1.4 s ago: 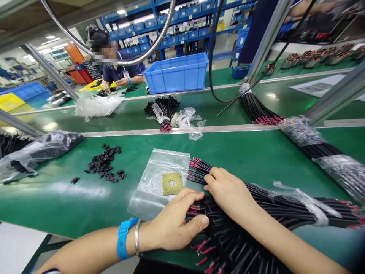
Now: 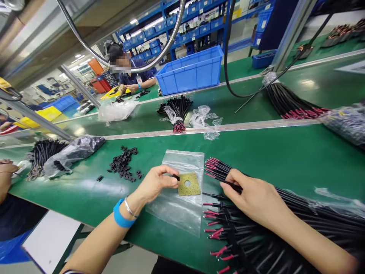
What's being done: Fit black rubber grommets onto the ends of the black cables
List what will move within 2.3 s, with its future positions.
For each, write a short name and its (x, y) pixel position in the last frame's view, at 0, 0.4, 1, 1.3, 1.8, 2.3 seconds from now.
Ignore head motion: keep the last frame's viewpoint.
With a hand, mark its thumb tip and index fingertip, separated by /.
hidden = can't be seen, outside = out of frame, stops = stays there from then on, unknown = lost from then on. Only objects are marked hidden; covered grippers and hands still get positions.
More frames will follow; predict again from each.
small black rubber grommet: (176, 177) (196, 184) (209, 175) (209, 174) (214, 180) hidden
black cable with red wire tip: (236, 188) (235, 188) (244, 186) (243, 186) (246, 187) (243, 190)
left hand: (177, 181)/(174, 175) (191, 186)/(198, 181) (210, 174)/(201, 168) (207, 171)/(200, 169) (223, 190)/(214, 179) (230, 200)/(220, 189)
right hand: (224, 184)/(231, 185) (225, 183)/(227, 182) (228, 184)/(232, 189) (228, 184)/(233, 191) (231, 186)/(233, 190) (230, 189)/(232, 196)

